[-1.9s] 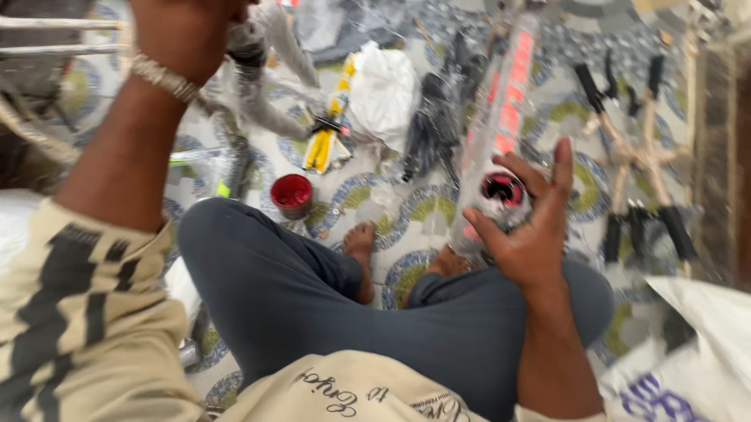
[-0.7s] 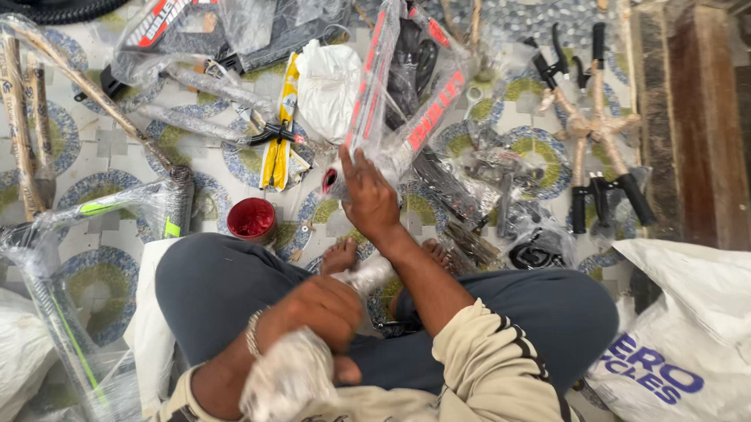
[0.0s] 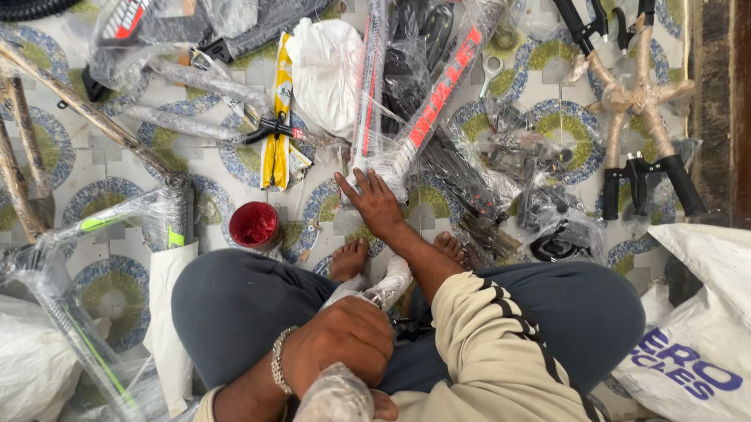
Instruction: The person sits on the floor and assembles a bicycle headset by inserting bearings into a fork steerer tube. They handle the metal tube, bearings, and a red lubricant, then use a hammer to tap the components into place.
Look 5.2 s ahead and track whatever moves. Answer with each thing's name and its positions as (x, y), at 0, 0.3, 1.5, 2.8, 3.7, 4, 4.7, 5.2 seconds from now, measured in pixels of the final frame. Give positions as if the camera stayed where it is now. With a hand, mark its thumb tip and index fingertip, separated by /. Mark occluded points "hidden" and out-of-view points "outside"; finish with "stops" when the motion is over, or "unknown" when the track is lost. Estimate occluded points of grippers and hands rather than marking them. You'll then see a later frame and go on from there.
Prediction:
silver bicycle frame with red lettering: (401, 111) (398, 111) (404, 89) stops
bicycle fork with steerer tube: (361, 314) (363, 330) (458, 232) (485, 252) (497, 189) (477, 194) (478, 212) (515, 272)
clear plastic wrap strip: (337, 396) (352, 396) (476, 200) (602, 233) (610, 266) (620, 202) (522, 312) (463, 251)
silver headset lock nut: hidden hidden hidden (536, 242) (574, 142) (553, 153) (554, 189) (588, 296)
knurled headset bearing race: hidden hidden hidden (522, 246) (562, 148) (541, 158) (542, 193) (574, 293)
left hand: (393, 411)/(352, 377) (395, 400)/(360, 364) (477, 277)/(478, 202) (501, 295)/(500, 251) (494, 237)/(485, 195) (456, 231)/(464, 197) (449, 241)/(463, 201) (459, 266)/(481, 227)
right hand: (364, 197)/(338, 172) (371, 190)/(389, 150) (490, 142)/(499, 50) (643, 186)/(707, 91) (666, 363)/outside (686, 220)/(694, 186) (482, 399)/(453, 352) (470, 258)/(449, 256)

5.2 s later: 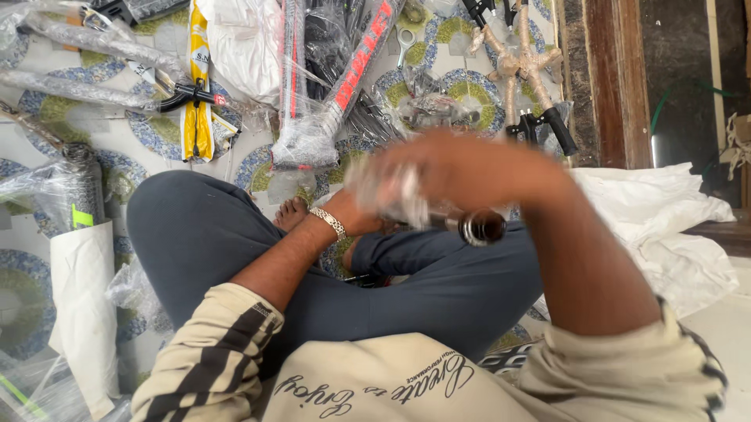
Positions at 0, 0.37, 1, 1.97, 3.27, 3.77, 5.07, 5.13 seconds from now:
bicycle fork with steerer tube: (437, 219) (393, 179) (365, 188) (367, 181) (392, 176) (392, 174) (381, 190) (389, 187)
clear plastic wrap strip: (393, 191) (428, 215) (595, 110) hidden hidden hidden hidden hidden
silver headset lock nut: (487, 227) (439, 162) (383, 172) (393, 157) (418, 161) (407, 161) (421, 175) (421, 176)
knurled headset bearing race: (478, 227) (431, 165) (380, 175) (387, 161) (413, 165) (408, 165) (413, 178) (413, 178)
left hand: (394, 222)/(408, 187) (378, 210)/(388, 168) (369, 212)/(366, 178) (372, 206)/(369, 170) (406, 191)/(414, 136) (411, 187)/(418, 138) (411, 206)/(416, 147) (411, 205)/(417, 148)
right hand: (397, 193)/(384, 199) (451, 255)/(457, 249) (602, 114)/(606, 99) outside (409, 178)/(393, 144) (403, 163)/(419, 130) (387, 233)/(374, 180) (388, 230)/(382, 169)

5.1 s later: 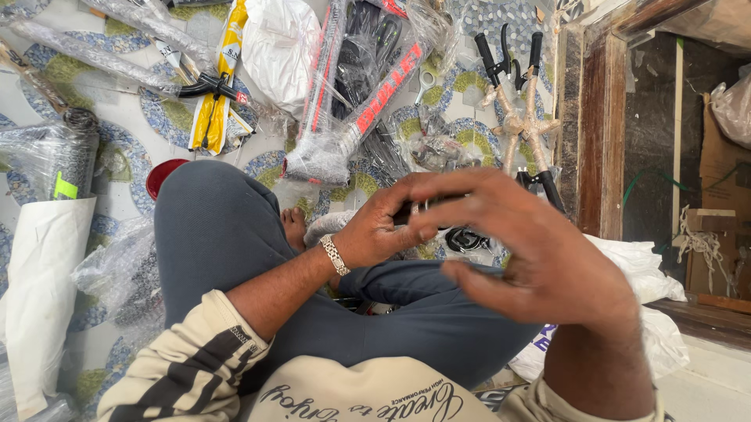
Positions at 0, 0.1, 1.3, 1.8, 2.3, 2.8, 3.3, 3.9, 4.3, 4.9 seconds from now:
bicycle fork with steerer tube: (405, 211) (414, 209) (411, 220) (420, 200) (430, 177) (414, 168) (408, 175) (418, 169) stops
silver headset lock nut: (447, 204) (447, 205) (445, 222) (483, 212) (465, 213) (470, 199) (475, 182) (455, 180) (483, 213) (467, 220)
thin black washer ring: hidden hidden hidden (436, 192) (439, 169) (437, 151) (429, 160) (428, 162) (431, 165) (434, 165)
knurled headset bearing race: (438, 205) (438, 206) hidden (432, 193) (438, 171) (418, 163) (417, 171) (424, 164) (427, 167) (429, 170)
left hand: (433, 231)/(445, 177) (433, 230)/(446, 179) (421, 232)/(435, 183) (423, 220)/(434, 174) (432, 197)/(437, 149) (425, 193)/(416, 130) (428, 195)/(419, 140) (434, 188)/(428, 138) (434, 198)/(436, 137) (431, 198)/(439, 139)
right hand: (428, 252)/(425, 200) (431, 249)/(436, 192) (449, 251)/(433, 210) (468, 225)/(482, 198) (452, 221)/(482, 171) (399, 174)/(429, 111) (422, 152)/(441, 125) (497, 163)/(468, 161) (442, 192)/(451, 176) (430, 196)/(441, 185)

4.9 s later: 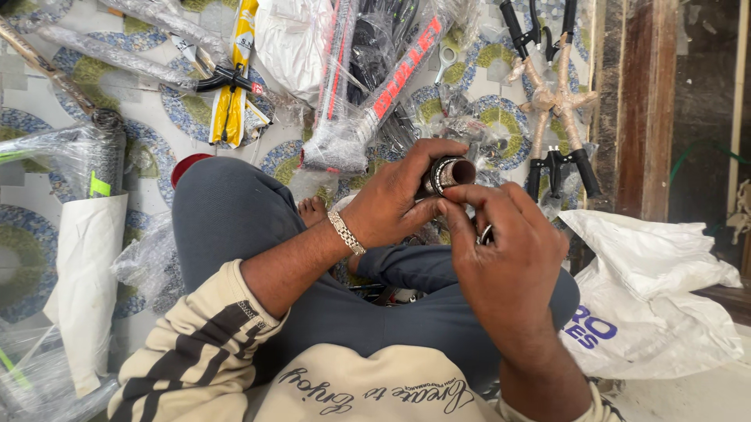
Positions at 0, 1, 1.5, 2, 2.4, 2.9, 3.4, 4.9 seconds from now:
bicycle fork with steerer tube: (432, 182) (430, 192) (426, 192) (428, 179) (429, 173) (439, 181) (452, 194) (466, 209)
silver headset lock nut: (485, 234) (508, 209) hidden hidden hidden hidden hidden hidden
thin black washer ring: (449, 176) (457, 187) (453, 186) (405, 194) (392, 196) hidden hidden hidden
knurled headset bearing race: (445, 177) (452, 190) (450, 188) (440, 176) (432, 174) (451, 178) (481, 202) (487, 216)
left hand: (448, 205)/(456, 146) (446, 219)/(451, 173) (446, 218)/(458, 179) (429, 205)/(445, 153) (444, 215)/(427, 143) (471, 201)/(452, 171) (478, 224)/(466, 206) (478, 233)/(478, 211)
right hand: (446, 208)/(457, 198) (424, 232)/(449, 153) (473, 174)/(453, 151) (427, 162)/(425, 158) (389, 194)/(386, 182) (494, 148)/(484, 133) (465, 217)/(468, 194) (472, 248)/(483, 200)

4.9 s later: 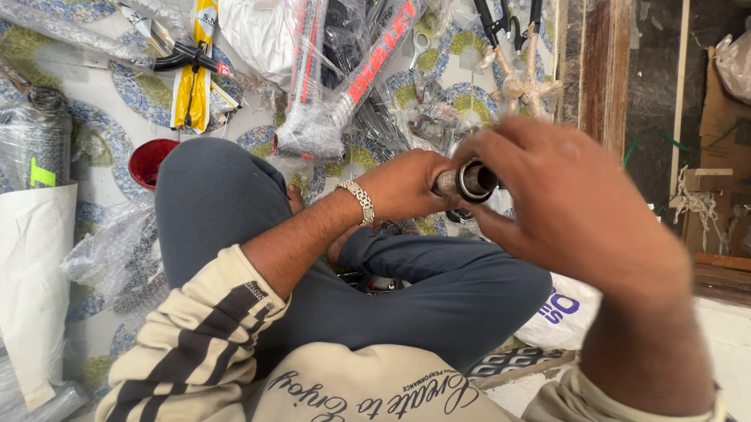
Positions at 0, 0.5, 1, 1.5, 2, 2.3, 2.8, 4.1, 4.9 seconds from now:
bicycle fork with steerer tube: (447, 183) (445, 182) (444, 181) (444, 185) (444, 188) (439, 188) (445, 189) (449, 198) (448, 197)
knurled headset bearing race: (475, 181) (474, 177) (472, 175) (468, 185) (468, 189) (467, 186) (476, 187) (480, 201) (479, 198)
black headset cup: (467, 182) (466, 178) (465, 177) (463, 184) (463, 188) (466, 188) (469, 188) (476, 200) (474, 197)
left hand: (460, 207)/(459, 185) (460, 206)/(459, 185) (455, 209)/(450, 192) (456, 211)/(457, 191) (457, 213)/(462, 193) (456, 213)/(461, 191) (457, 215)/(450, 200) (457, 222)/(449, 207) (457, 221)/(448, 207)
right hand: (461, 214)/(472, 163) (453, 234)/(446, 139) (454, 227)/(468, 131) (455, 224)/(450, 168) (437, 240)/(430, 153) (432, 235)/(443, 165) (454, 230)/(485, 150) (465, 229)/(477, 181) (475, 235)/(485, 186)

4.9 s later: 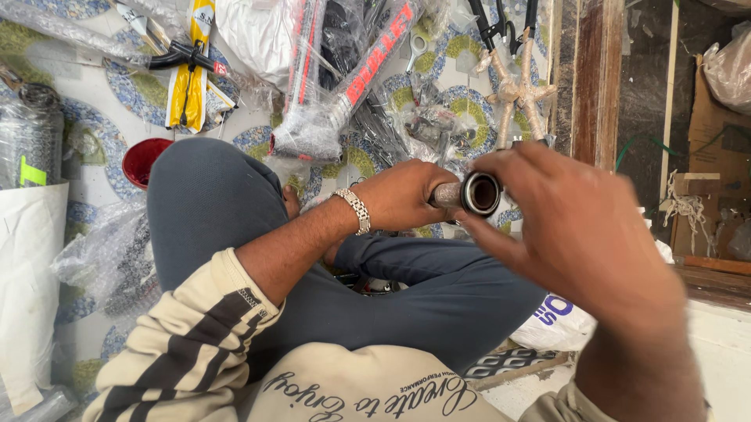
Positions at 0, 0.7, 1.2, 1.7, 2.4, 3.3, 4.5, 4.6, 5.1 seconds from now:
bicycle fork with steerer tube: (447, 195) (447, 193) (445, 192) (445, 196) (438, 201) (457, 226) (464, 213) (461, 211) (458, 213)
black headset cup: (474, 195) (476, 192) (474, 191) (476, 195) (477, 205) (496, 234) (501, 218) (498, 213) (497, 225)
left hand: (457, 219)/(448, 205) (458, 219)/(443, 207) (458, 217)/(449, 206) (458, 219)/(451, 206) (444, 223)/(450, 206) (459, 247)/(455, 237) (461, 233)/(467, 214) stops
right hand: (477, 230)/(487, 182) (454, 250)/(475, 137) (470, 227)/(487, 189) (497, 221)/(515, 207) (434, 155)/(429, 146) (495, 261)/(481, 212) (536, 222)/(496, 184) (476, 226)/(497, 172) (478, 277)/(480, 191)

